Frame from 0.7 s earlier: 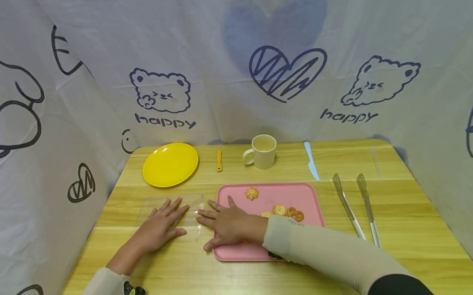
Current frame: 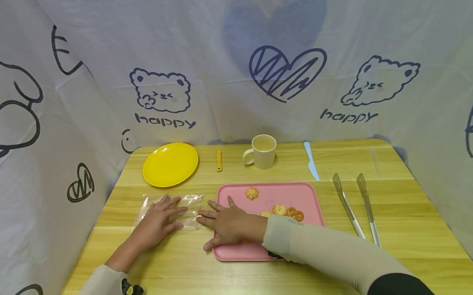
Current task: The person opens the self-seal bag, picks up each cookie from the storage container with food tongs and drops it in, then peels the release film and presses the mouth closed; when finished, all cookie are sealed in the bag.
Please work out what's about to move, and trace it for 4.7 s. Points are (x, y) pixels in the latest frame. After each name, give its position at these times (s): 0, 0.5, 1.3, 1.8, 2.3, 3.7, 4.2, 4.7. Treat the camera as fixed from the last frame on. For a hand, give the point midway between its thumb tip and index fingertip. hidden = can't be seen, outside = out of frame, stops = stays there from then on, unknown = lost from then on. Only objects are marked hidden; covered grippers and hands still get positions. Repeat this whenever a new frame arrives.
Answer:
left hand: (187, 212) (183, 209) (175, 201) stops

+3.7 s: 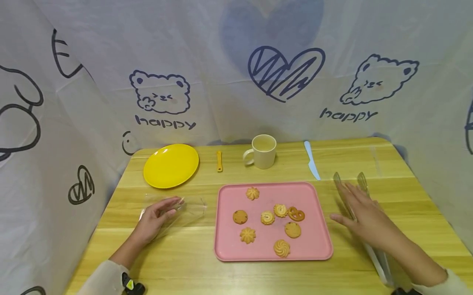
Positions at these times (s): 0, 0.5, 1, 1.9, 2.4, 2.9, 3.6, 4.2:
metal food tongs: (366, 227) (366, 227) (366, 226) (370, 227) (371, 218) (345, 208) (303, 210) (287, 212)
right hand: (326, 196) (358, 210) (357, 213) (360, 212) (359, 208) (330, 202) (287, 207) (271, 209)

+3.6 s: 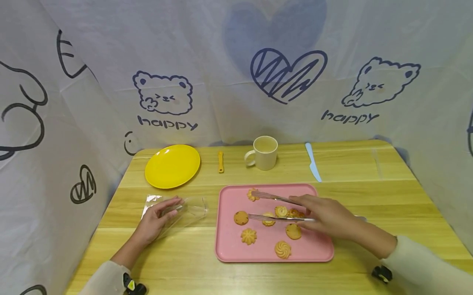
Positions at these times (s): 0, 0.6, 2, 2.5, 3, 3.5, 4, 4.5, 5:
metal food tongs: (305, 211) (289, 213) (281, 209) (257, 200) (240, 200) (227, 205) (215, 208) (212, 209) (220, 209)
round brown chip cookie: (241, 218) (241, 218) (237, 213) (214, 204) (200, 206) (190, 212) (177, 217) (173, 219) (173, 219)
right hand: (288, 208) (272, 211) (266, 206) (243, 198) (229, 198) (217, 204) (208, 206) (205, 209) (212, 207)

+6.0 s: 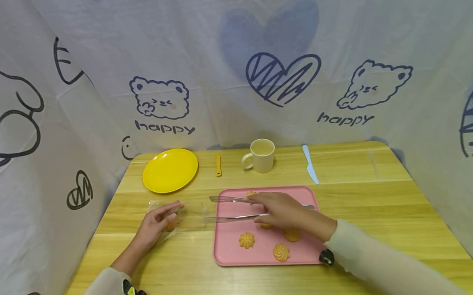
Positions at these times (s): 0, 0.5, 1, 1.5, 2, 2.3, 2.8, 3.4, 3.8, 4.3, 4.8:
metal food tongs: (259, 208) (281, 206) (292, 199) (294, 199) (294, 198) (294, 198) (295, 198) (283, 197) (279, 198) stops
flower-shaped butter cookie: (252, 196) (252, 196) (252, 196) (252, 196) (252, 197) (252, 197) (252, 197) (239, 199) stops
right hand: (248, 205) (268, 203) (275, 196) (276, 196) (277, 195) (277, 195) (276, 195) (267, 195) (264, 195) stops

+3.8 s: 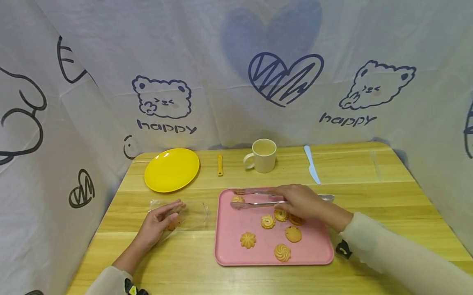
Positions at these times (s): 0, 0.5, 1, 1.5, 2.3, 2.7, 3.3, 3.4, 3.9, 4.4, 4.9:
metal food tongs: (281, 198) (280, 200) (280, 200) (256, 198) (243, 195) (240, 204) (241, 206) (242, 206) (238, 209) (239, 206) (246, 209)
flower-shaped butter cookie: (238, 200) (238, 201) (238, 201) (214, 202) (199, 198) (199, 211) (200, 214) (201, 215) (196, 220) (198, 213) (204, 218)
right hand: (266, 195) (265, 197) (264, 197) (243, 197) (231, 194) (228, 202) (229, 204) (230, 205) (226, 209) (227, 204) (233, 207)

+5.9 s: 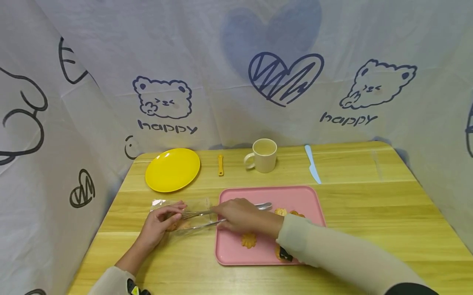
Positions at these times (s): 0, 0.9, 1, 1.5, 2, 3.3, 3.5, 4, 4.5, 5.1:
metal food tongs: (222, 216) (248, 211) (255, 210) (284, 222) (294, 234) (296, 232) (296, 233) (291, 225) (268, 210) (245, 205)
flower-shaped butter cookie: (248, 240) (248, 240) (248, 240) (248, 240) (248, 240) (250, 237) (250, 237) (245, 231) (224, 214) (204, 211)
right hand: (212, 214) (237, 208) (243, 207) (270, 218) (277, 228) (279, 227) (279, 227) (275, 221) (255, 207) (234, 203)

